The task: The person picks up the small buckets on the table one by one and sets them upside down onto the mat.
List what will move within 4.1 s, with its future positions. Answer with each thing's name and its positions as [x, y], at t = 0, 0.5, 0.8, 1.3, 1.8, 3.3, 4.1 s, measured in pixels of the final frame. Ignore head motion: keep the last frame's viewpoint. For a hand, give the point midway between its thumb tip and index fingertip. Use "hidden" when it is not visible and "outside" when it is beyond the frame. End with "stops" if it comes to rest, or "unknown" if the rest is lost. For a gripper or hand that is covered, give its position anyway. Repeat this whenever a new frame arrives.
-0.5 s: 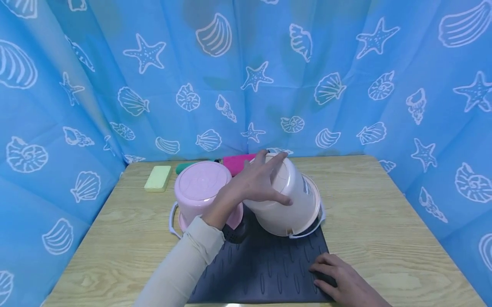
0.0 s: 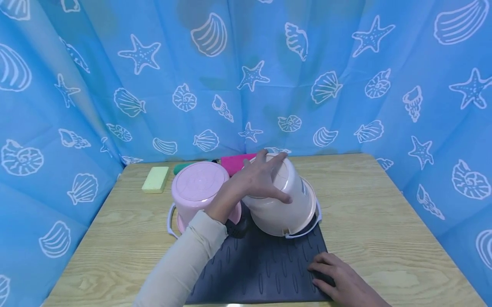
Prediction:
left hand: [290, 174] [298, 174] [302, 175] [304, 176] [307, 177] [313, 179] [270, 194]

